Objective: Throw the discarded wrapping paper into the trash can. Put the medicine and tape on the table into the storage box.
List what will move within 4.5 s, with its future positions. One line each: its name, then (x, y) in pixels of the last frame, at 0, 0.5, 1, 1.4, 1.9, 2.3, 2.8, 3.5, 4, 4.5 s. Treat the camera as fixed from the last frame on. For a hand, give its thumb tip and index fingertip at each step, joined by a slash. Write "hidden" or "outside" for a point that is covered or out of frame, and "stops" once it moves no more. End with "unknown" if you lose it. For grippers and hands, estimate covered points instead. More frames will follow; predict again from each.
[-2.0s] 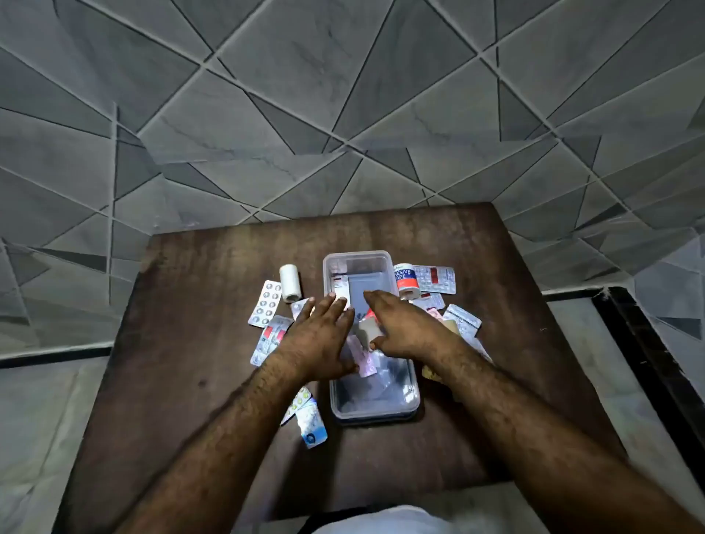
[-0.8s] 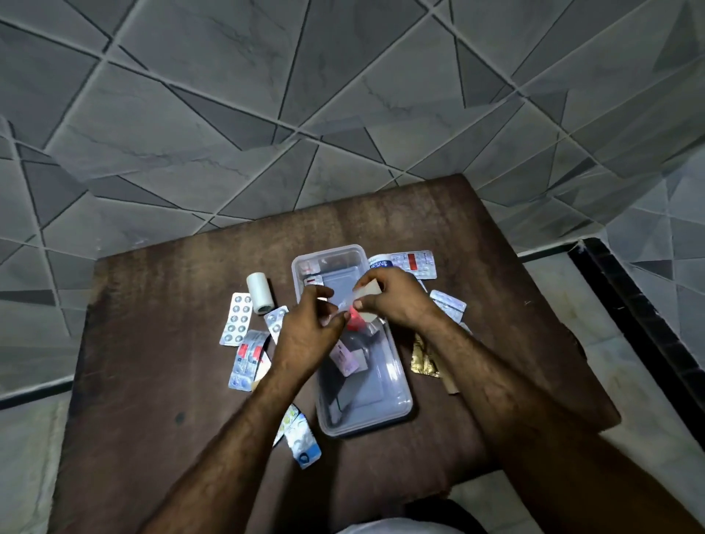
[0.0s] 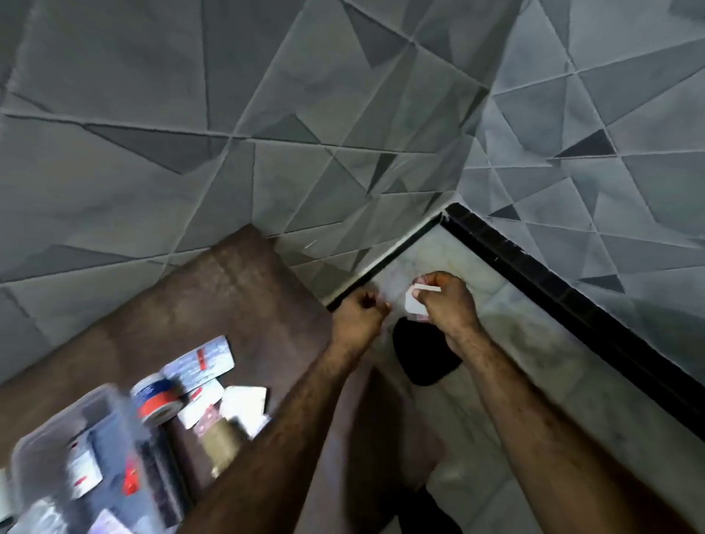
white wrapping paper: (419, 298) (463, 297) (448, 323) (444, 313) hidden hidden hidden hidden hidden hidden
clear plastic wrapper: (381, 299) (455, 295) (439, 309) hidden hidden hidden hidden hidden hidden hidden
long tan bandage roll: (224, 446) (224, 446) (224, 446) (224, 446) (224, 446) (224, 446) (224, 446) (221, 448) (220, 449) outside
left hand: (391, 302)/(391, 302) (456, 303)/(458, 302) (444, 332)/(440, 328) (443, 330)/(436, 327) (446, 275)/(436, 264) (377, 266)/(362, 239) (99, 470)/(68, 431) outside outside outside
right hand: (415, 292)/(413, 287) (464, 287)/(461, 289) (455, 319)/(451, 318) (449, 322)/(448, 321) (446, 268)/(446, 263) (394, 255)/(395, 239) (184, 407)/(185, 375) (159, 493)/(169, 458) (216, 484)/(223, 441) outside/(30, 482)

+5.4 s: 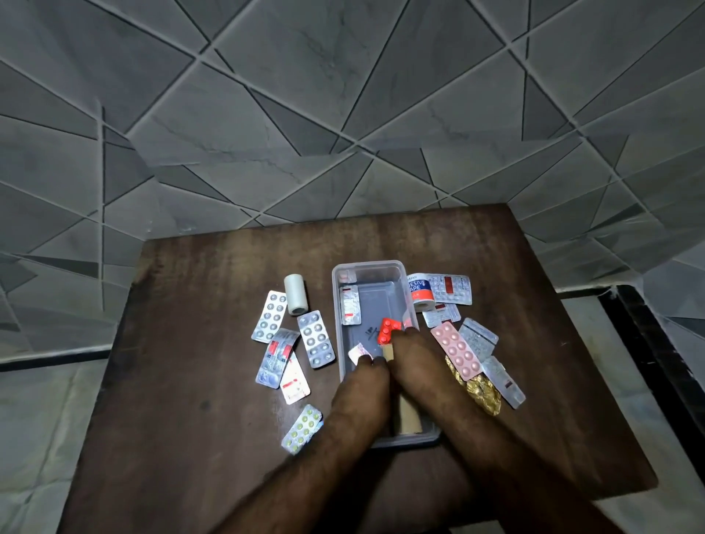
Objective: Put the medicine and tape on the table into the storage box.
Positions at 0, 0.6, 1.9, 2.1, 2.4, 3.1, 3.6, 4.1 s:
short tan bandage roll: (366, 394) (368, 410) stops
white gauze roll: (295, 294) (301, 293) (362, 294) stops
adhesive tape roll: (421, 292) (415, 291) (382, 292) stops
silver ten-pill blister pack: (316, 338) (316, 338) (316, 338) (316, 338) (316, 338) (318, 324) (311, 320) (333, 317)
pink blister pack: (456, 350) (456, 350) (456, 350) (456, 350) (456, 350) (445, 333) (446, 331) (391, 326)
left hand: (380, 384)/(381, 364) (306, 318)/(297, 266) (367, 314)/(363, 255) (371, 316)/(365, 257) (348, 291)/(337, 259) (331, 348)/(312, 334) (330, 344)/(310, 332) (323, 334)/(323, 321)
right hand: (391, 357)/(392, 338) (429, 305)/(413, 274) (386, 307)/(380, 269) (391, 302)/(380, 268) (412, 278)/(416, 256) (434, 345)/(450, 322) (425, 320)/(443, 303) (374, 315)/(391, 296)

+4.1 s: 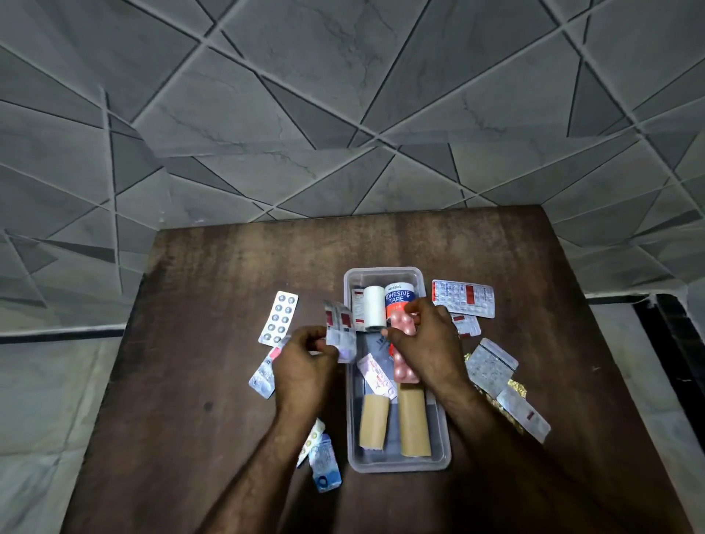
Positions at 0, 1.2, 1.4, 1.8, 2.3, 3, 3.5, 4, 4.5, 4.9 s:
silver ten-pill blister pack: (340, 333) hidden hidden (390, 390) (390, 390) (390, 390) hidden hidden hidden hidden
pink blister pack: (403, 344) (384, 347) (380, 351) (371, 365) (371, 364) (371, 364) hidden hidden hidden hidden
silver-blue pill strip with red band: (268, 370) (268, 370) (268, 370) (268, 370) (287, 355) (328, 336) (378, 339) (377, 346) (374, 345) (369, 346)
wide silver blister pack: (491, 366) (491, 366) (491, 366) (491, 366) (480, 360) (449, 315) (401, 349) (397, 346) stops
left hand: (329, 348)/(330, 334) (373, 374)/(367, 366) (370, 371)/(368, 367) (324, 351)/(327, 346) (291, 381)/(277, 360) (343, 350)/(321, 335) (390, 350)/(366, 332) (385, 377)/(365, 365) (389, 382)/(365, 378) (382, 379)/(364, 381)
right hand: (385, 329)/(405, 309) (371, 339)/(394, 321) (368, 343)/(387, 330) (376, 356)/(375, 335) (469, 386)/(489, 347) (438, 344)/(455, 298) (404, 376)/(397, 324) (404, 372)/(391, 324) (405, 374)/(398, 337) (411, 365)/(400, 345)

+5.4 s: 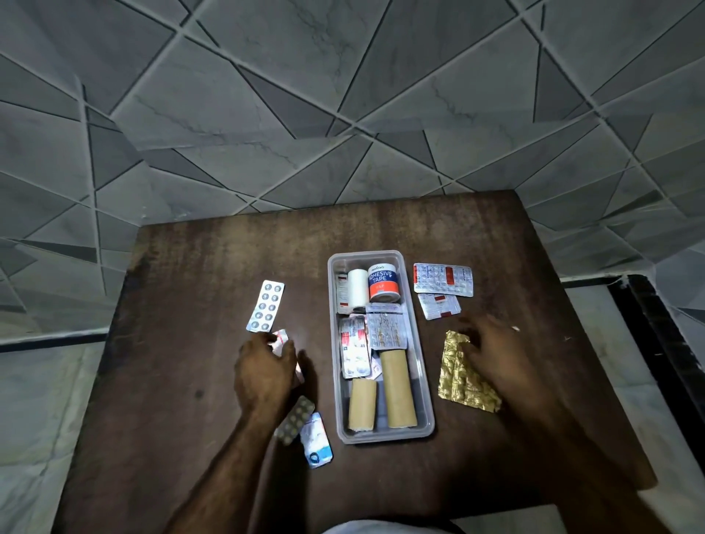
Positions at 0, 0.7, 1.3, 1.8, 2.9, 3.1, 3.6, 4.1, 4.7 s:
white pill strip with red marks: (285, 352) (276, 357) (340, 358) (367, 392) (375, 401) stops
narrow silver pill strip: (492, 372) (486, 371) (417, 348) (393, 390) stops
yellow-pill blister pack: (294, 420) (294, 420) (294, 420) (294, 420) (302, 409) (298, 407) (291, 406) (365, 372) (370, 383)
gold foil pill pack: (466, 377) (466, 377) (466, 377) (466, 377) (462, 363) (465, 364) (479, 348) (397, 295) (366, 296)
left hand: (288, 340)/(276, 341) (276, 360)/(268, 366) (331, 363)/(331, 364) (351, 388)/(349, 382) (314, 431)/(294, 407) (311, 429)/(289, 404) (289, 405)/(284, 403) (362, 364)/(357, 366) (359, 359)/(357, 361)
right hand: (462, 347)/(459, 321) (486, 383)/(493, 368) (423, 340)/(424, 338) (400, 377)/(401, 369) (449, 379)/(489, 356) (449, 381)/(492, 358) (500, 347)/(503, 348) (420, 285)/(424, 283) (387, 284)/(390, 280)

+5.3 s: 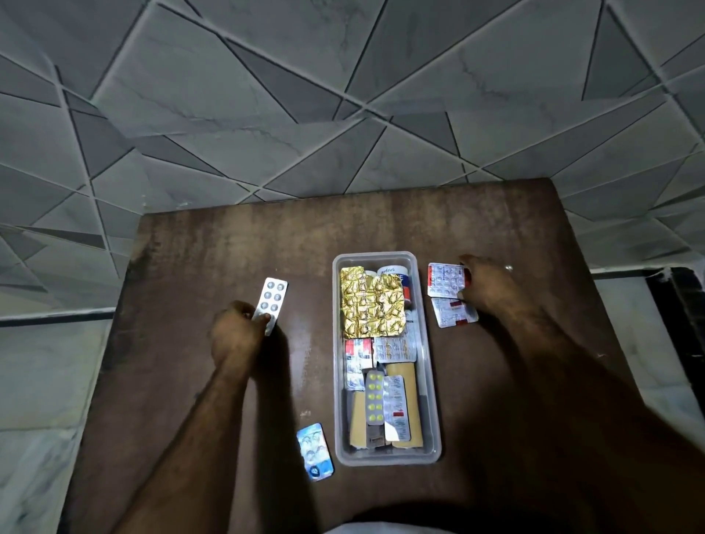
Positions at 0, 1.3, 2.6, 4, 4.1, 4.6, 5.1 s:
white ten-pill blister pack: (269, 304) (327, 349) (338, 435) stops
large silver blister pack with red stripe: (448, 280) (423, 331) (380, 419) stops
blue blister pack: (315, 451) (315, 451) (310, 470) (302, 446) (327, 480) (344, 532) outside
small silver blister pack with red mark: (454, 312) hidden (444, 327) (448, 385) (429, 424) (389, 489) outside
left hand: (268, 315)/(255, 313) (319, 359)/(318, 351) (316, 411)/(309, 404) (300, 373)/(309, 353) (327, 386)/(335, 372) (354, 403)/(357, 390) (356, 392)/(356, 382)
right hand: (465, 297)/(464, 266) (441, 318)/(440, 315) (452, 336)/(456, 324) (458, 340)/(460, 333) (442, 362)/(443, 355) (410, 413)/(414, 413) (426, 384)/(425, 389)

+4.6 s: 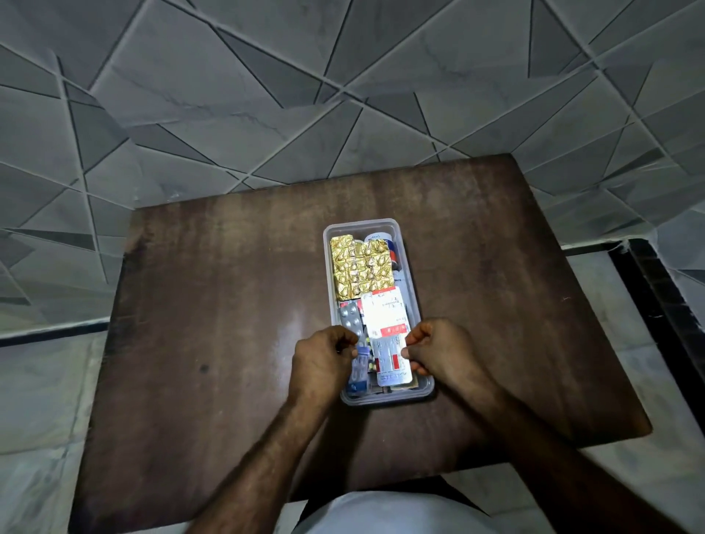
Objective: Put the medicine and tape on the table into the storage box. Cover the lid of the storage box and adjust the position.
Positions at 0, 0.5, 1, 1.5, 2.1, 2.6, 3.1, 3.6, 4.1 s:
blue blister pack: (359, 369) (339, 375) stops
small silver blister pack with red mark: (391, 360) (375, 372) (375, 372) (375, 372) (375, 372) (375, 372) (375, 372) (375, 372) hidden
clear plastic storage box: (377, 310) (377, 310) (377, 310) (377, 313) (361, 307) (357, 308) (348, 305) stops
blue-grey box lid: hidden hidden hidden hidden (421, 318) (451, 280) (426, 282) (394, 294) (390, 300)
left hand: (353, 348)/(355, 337) (355, 336)/(353, 330) (349, 328)/(337, 329) (340, 344)/(343, 323) (319, 338)/(322, 316) (320, 340)/(325, 318) (344, 300)/(330, 286) (387, 284)/(384, 279) (358, 297)/(356, 300)
right hand: (404, 355)/(408, 353) (416, 323)/(416, 328) (426, 338)/(417, 339) (417, 340)/(419, 338) (432, 329)/(426, 322) (476, 280)/(472, 269) (434, 285)/(435, 268) (394, 312)/(390, 296) (420, 306)/(416, 301)

